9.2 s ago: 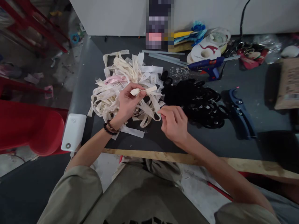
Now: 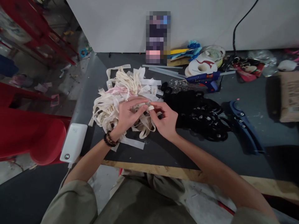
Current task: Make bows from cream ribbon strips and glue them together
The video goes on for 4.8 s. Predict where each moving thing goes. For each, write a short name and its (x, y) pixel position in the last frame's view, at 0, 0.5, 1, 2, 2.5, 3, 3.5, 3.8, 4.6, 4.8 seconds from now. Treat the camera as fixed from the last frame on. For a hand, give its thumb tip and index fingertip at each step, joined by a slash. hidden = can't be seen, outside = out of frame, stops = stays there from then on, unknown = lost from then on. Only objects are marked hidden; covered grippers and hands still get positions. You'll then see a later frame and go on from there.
left hand: (148, 105)/(149, 102) (151, 107)/(150, 110) (153, 108)/(147, 109) (154, 112)/(149, 100) (152, 108)/(145, 92) (151, 108)/(146, 91) (151, 110)/(147, 89) (150, 107)/(149, 98) (150, 106)/(148, 93) (152, 109)/(148, 93)
right hand: (149, 108)/(146, 104) (151, 109)/(147, 104) (151, 109)/(144, 107) (151, 107)/(148, 106) (152, 107)/(148, 106) (149, 108)/(146, 106) (147, 109)/(145, 108) (145, 106)/(149, 111) stops

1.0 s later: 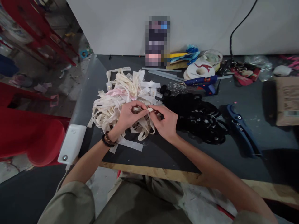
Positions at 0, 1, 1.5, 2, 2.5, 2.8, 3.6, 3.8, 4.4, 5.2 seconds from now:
left hand: (152, 110)/(146, 111) (153, 114)/(148, 101) (151, 110)/(144, 94) (150, 110)/(145, 93) (150, 112)/(147, 91) (149, 109)/(148, 100) (149, 108)/(147, 95) (151, 111)/(147, 95) (146, 107)/(141, 92) (147, 106)/(140, 98)
right hand: (150, 111)/(144, 108) (150, 109)/(147, 108) (151, 109)/(147, 108) (148, 110)/(145, 107) (146, 110)/(145, 110) (144, 108)/(148, 113) (145, 107)/(148, 111) (145, 106)/(148, 110) (147, 107)/(150, 106) (148, 106)/(151, 109)

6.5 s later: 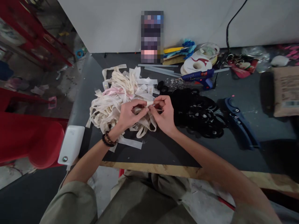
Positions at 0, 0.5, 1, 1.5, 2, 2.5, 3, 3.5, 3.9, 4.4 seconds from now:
cream ribbon strip: (149, 105) (147, 106) (147, 106) (149, 104) (148, 106) (146, 108) (147, 105) (146, 107) (148, 108) (145, 110)
left hand: (148, 108)/(147, 108) (149, 108)/(139, 109) (150, 106)/(141, 100) (149, 108)/(143, 95) (148, 107)/(142, 96) (151, 108)/(142, 98) (146, 106)/(140, 102) (146, 103)/(144, 104) (151, 107)/(145, 110) (149, 107)/(144, 109)
right hand: (147, 106)/(154, 101) (146, 108)/(151, 102) (145, 107)/(153, 103) (146, 104)/(157, 100) (146, 105)/(152, 98) (146, 103)/(148, 107) (150, 101)/(150, 102) (149, 101)/(146, 104) (148, 104)/(143, 102) (145, 105)/(143, 103)

